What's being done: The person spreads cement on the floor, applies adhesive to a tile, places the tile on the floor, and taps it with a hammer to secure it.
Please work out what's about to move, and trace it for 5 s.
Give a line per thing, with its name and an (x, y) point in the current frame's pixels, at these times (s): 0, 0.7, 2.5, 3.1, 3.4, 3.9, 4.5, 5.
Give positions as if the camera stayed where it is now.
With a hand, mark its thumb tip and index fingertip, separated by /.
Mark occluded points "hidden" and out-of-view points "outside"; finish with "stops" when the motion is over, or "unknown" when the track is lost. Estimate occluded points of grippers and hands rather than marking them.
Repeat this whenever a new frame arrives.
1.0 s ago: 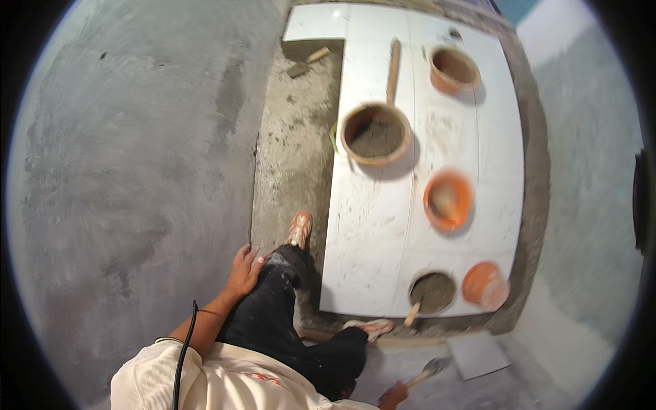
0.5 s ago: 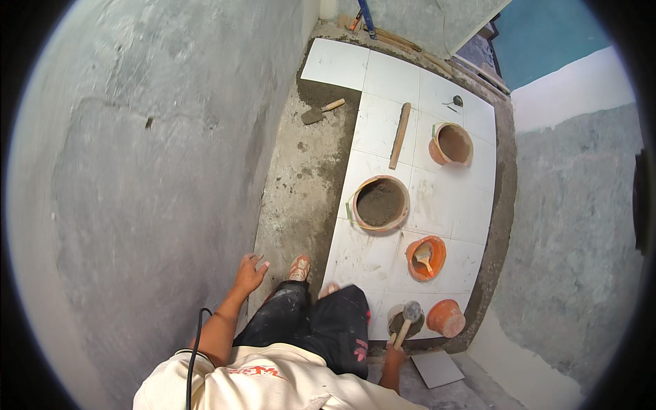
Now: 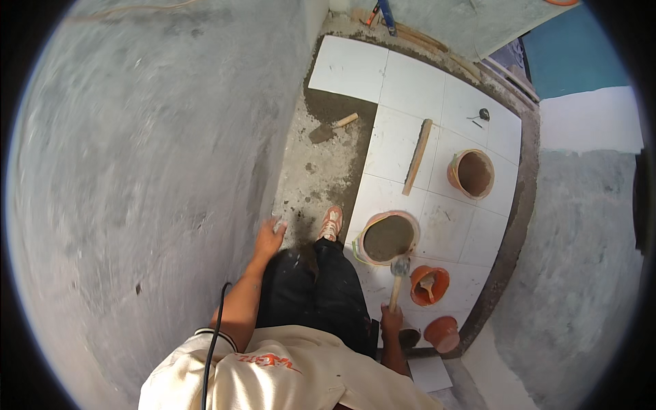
rubber mallet with wooden handle: (398, 278) (399, 149) (367, 71) (369, 68) (366, 69) (374, 75) (366, 93) (365, 87)
left hand: (285, 225)/(278, 218) (316, 96)/(308, 95) (352, 79)/(346, 66) (355, 88)/(346, 71) (355, 88)/(346, 71) (352, 89)/(344, 71) (349, 89)/(342, 73) (352, 94)/(340, 83)
right hand: (384, 303)/(387, 309) (392, 167)/(397, 178) (367, 89)/(371, 93) (365, 82)/(368, 88) (365, 84)/(368, 90) (368, 85)/(370, 91) (366, 106)/(369, 110) (367, 101)/(371, 107)

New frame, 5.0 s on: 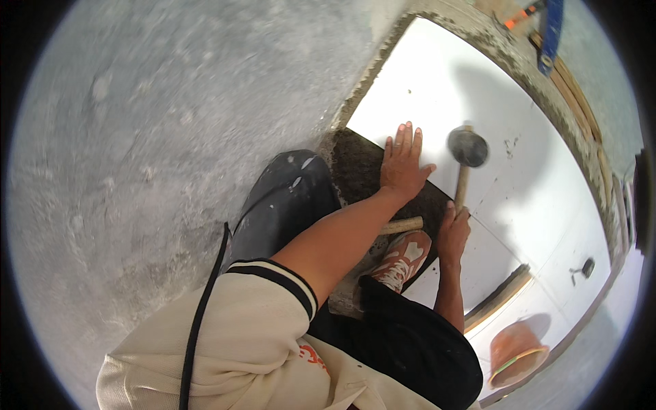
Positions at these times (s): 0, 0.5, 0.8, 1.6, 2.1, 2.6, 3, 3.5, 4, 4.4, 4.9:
rubber mallet with wooden handle: (464, 166) (462, 111) (463, 87) (475, 83) (501, 99) (514, 106) (513, 107) (538, 227) (493, 127) (501, 123) (473, 154)
left hand: (433, 166)/(419, 131) (432, 156)/(420, 112) (432, 159)/(420, 112) (432, 159)/(420, 112) (426, 158)/(425, 117) (428, 159)/(429, 120) (433, 163)/(439, 127) (502, 96)/(503, 76) (442, 169)/(451, 129) (442, 168)/(451, 127) (417, 161)/(428, 123)
right hand: (454, 205)/(456, 213) (451, 148)/(457, 158) (455, 124)/(460, 135) (461, 118)/(465, 130) (478, 132)/(477, 142) (485, 142)/(487, 153) (489, 146)/(487, 154) (508, 239)/(496, 241) (473, 160)/(474, 167) (479, 156)/(480, 168) (456, 192)/(461, 195)

